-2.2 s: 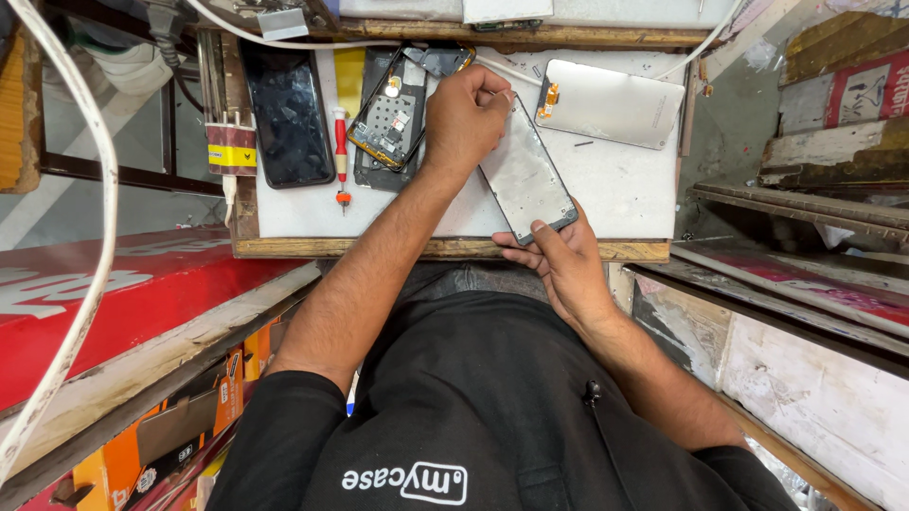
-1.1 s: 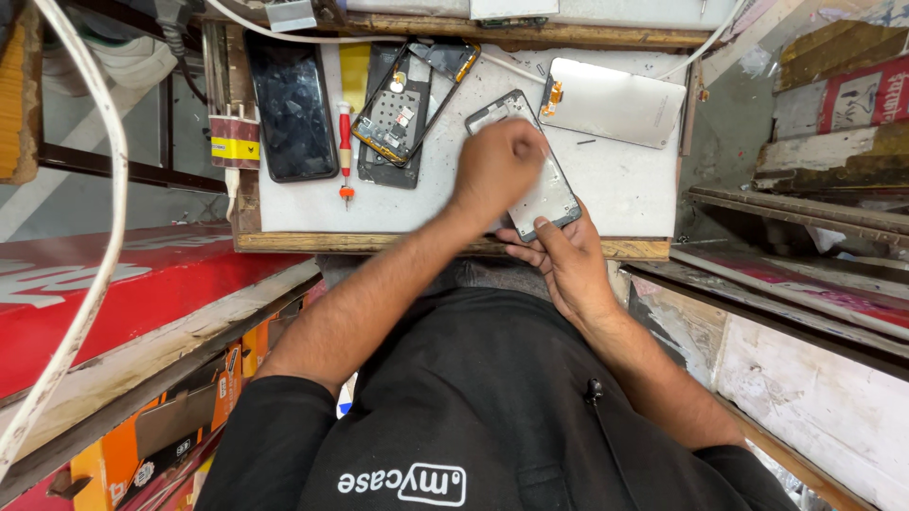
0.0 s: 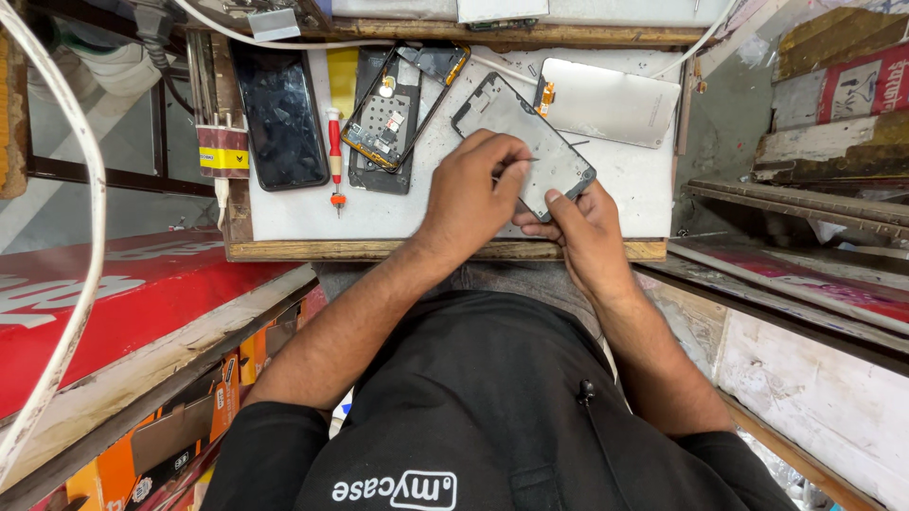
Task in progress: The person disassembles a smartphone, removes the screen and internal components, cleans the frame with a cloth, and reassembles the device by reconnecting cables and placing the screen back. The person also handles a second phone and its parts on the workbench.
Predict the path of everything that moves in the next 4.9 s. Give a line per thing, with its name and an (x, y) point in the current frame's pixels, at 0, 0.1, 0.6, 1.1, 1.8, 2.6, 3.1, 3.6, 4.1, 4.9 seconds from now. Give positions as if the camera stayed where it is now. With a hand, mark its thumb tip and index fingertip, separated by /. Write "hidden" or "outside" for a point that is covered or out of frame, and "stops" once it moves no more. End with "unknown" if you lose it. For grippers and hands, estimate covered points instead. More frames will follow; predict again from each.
phone frame with grey metal plate: (525, 142) (523, 135) (518, 130) (512, 132) (512, 132) (511, 132) (509, 126) (542, 161) (526, 152) (524, 157)
thin metal blade: (530, 159) (551, 165) hidden hidden hidden hidden (562, 154) (530, 122) (491, 86) (490, 86)
left hand: (521, 167)/(525, 154) (544, 172)/(547, 160) (580, 179)/(583, 168) (576, 179)/(575, 169) (578, 179)/(577, 173) (570, 171)/(565, 170) (558, 160)/(554, 160) (530, 128)/(523, 132) (491, 90)/(486, 93) (485, 94)/(482, 92)

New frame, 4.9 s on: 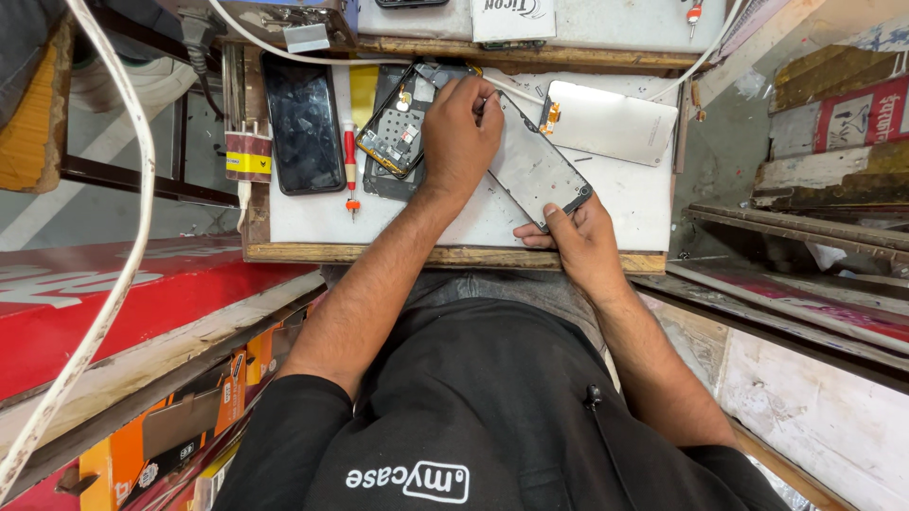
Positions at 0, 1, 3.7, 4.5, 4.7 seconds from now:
phone frame with grey metal plate: (528, 162) (513, 147) (520, 162) (531, 162) (519, 159)
pink floral cloth: hidden hidden hidden (437, 202) (460, 387)
left hand: (492, 101)/(489, 99) (576, 191)/(577, 185) unknown
right hand: (550, 205)/(550, 185) (550, 209)/(553, 190) (586, 143)/(568, 130) (560, 183)/(566, 133) (544, 183)/(558, 127)

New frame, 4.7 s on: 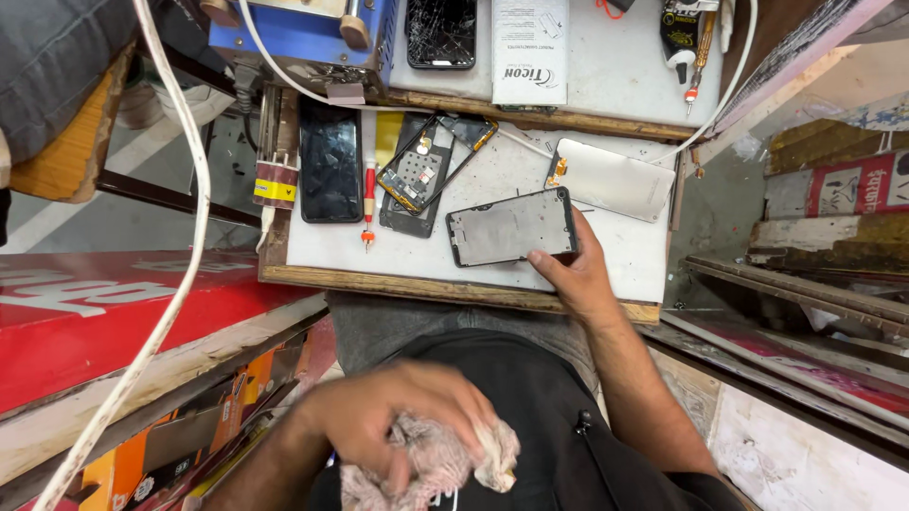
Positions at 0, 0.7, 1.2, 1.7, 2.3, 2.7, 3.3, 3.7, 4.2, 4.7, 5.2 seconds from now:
phone frame with grey metal plate: (511, 229) (561, 221) (559, 219) (565, 199) (616, 175) (640, 169) (644, 161) (676, 163) (642, 177) (616, 188) (627, 180)
pink floral cloth: (433, 457) (519, 249) (486, 228) (502, 234) (526, 196) (524, 205) (559, 176) (560, 199) (542, 137) (522, 241) (481, 256)
left hand: (405, 498)/(457, 443) (525, 226)/(521, 200) (494, 234)/(505, 219) (552, 262)/(561, 244) (519, 215)/(519, 200) (527, 206)/(539, 180) (559, 171)/(556, 144) (567, 166)/(566, 140) (520, 109)/(523, 116) (596, 141)/(570, 139) (523, 211)/(525, 195)
right hand: (533, 253)/(549, 202) (565, 228)/(575, 190) (572, 220)/(592, 168) (646, 178)/(616, 125) (729, 149)/(697, 84) (764, 168)/(733, 95) (774, 169)/(743, 96) (805, 195)/(782, 121) (777, 179)/(739, 117) (731, 162)/(678, 112) (744, 145)/(686, 105)

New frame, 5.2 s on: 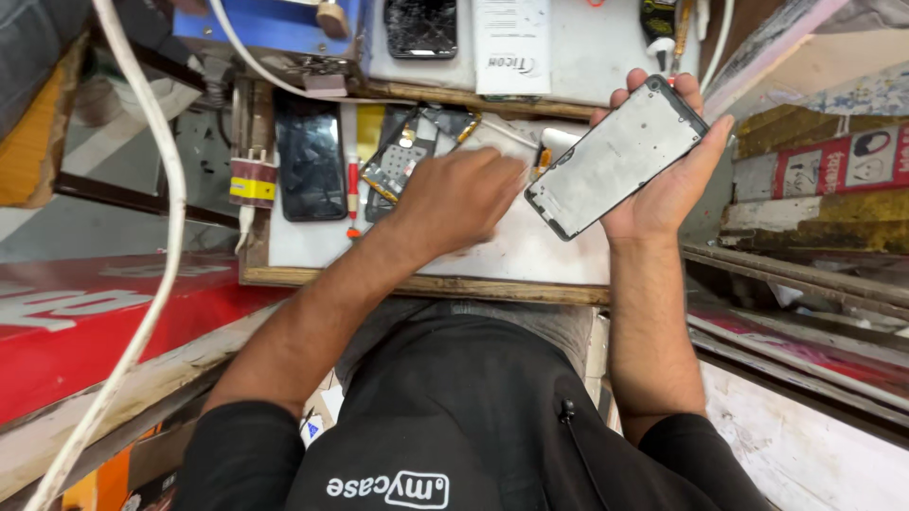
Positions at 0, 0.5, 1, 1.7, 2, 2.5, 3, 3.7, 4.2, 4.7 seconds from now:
phone frame with grey metal plate: (616, 158) (559, 101) (574, 146) (574, 172) (572, 178) (562, 204) (544, 219) (541, 226) (521, 236) (521, 236)
pink floral cloth: (483, 234) (623, 137) (484, 203) (549, 222) (479, 239) (321, 175) (284, 159) stops
white Ticon screen packet: (511, 44) (511, 44) (511, 44) (511, 44) (511, 44) (511, 44) (511, 44) (511, 44) (510, 44) (532, 162)
left hand: (516, 191)/(518, 175) (609, 178)/(623, 152) (584, 214)/(591, 203) (547, 256)/(561, 239) (488, 197)/(508, 178) (314, 134)/(306, 107) (369, 164)/(355, 137) (509, 110)/(512, 51) (478, 94)/(486, 81) (454, 191)/(454, 183)
right hand: (728, 120)/(673, 82) (672, 116)/(607, 72) (678, 120)/(621, 75) (712, 126)/(666, 75) (723, 128)/(676, 74) (670, 182)/(646, 148) (621, 211)/(621, 181) (591, 213)/(602, 186) (601, 193)/(594, 180) (599, 130)/(554, 95)

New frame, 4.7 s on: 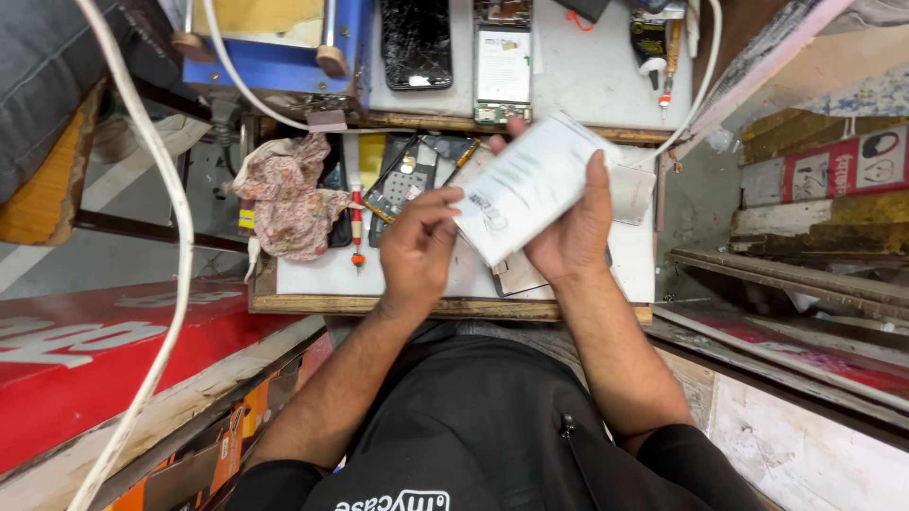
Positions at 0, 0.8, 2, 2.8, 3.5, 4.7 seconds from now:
phone frame with grey metal plate: (520, 277) (520, 277) (520, 277) (520, 277) (549, 248) (533, 240)
white Ticon screen packet: (533, 187) (576, 86) (420, 86) stops
replacement LCD screen with blue sticker: hidden (392, 178) (437, 228) (421, 217) (471, 234) (464, 225)
left hand: (456, 217)/(456, 210) (367, 210)/(337, 191) (438, 273)/(457, 207) (429, 252)/(412, 188) (440, 248)/(482, 222) (433, 234)/(479, 219)
right hand: (598, 153)/(552, 118) (523, 100)/(630, 33) (505, 257)/(493, 239) (487, 277)/(480, 249) (596, 258)/(610, 235) (547, 295)/(532, 210)

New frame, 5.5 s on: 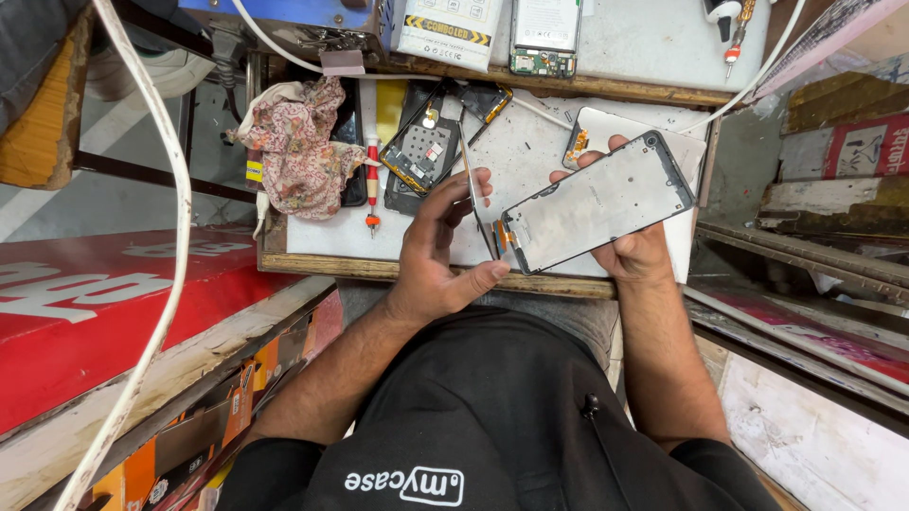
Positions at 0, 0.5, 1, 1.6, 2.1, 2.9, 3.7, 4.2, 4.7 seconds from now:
phone frame with grey metal plate: (598, 202) (594, 208) (605, 209) (582, 214) (564, 171) (570, 160) (573, 164) (570, 163) (581, 145)
replacement LCD screen with blue sticker: (477, 199) (505, 201) (549, 211) (580, 206) (541, 156) hidden hidden hidden hidden
left hand: (506, 270)/(470, 184) (525, 272)/(491, 193) (544, 274)/(535, 197) (558, 274)/(558, 204) (527, 196)/(543, 176) (536, 214)/(530, 176) (532, 217)/(530, 176) (529, 219)/(523, 175) (539, 208)/(532, 162)
right hand: (621, 243)/(612, 141) (605, 251)/(603, 149) (582, 260)/(583, 162) (587, 251)/(580, 153) (590, 192)/(585, 148) (590, 179)/(588, 153) (593, 180)/(590, 158) (588, 183)/(586, 161) (556, 203)/(585, 148)

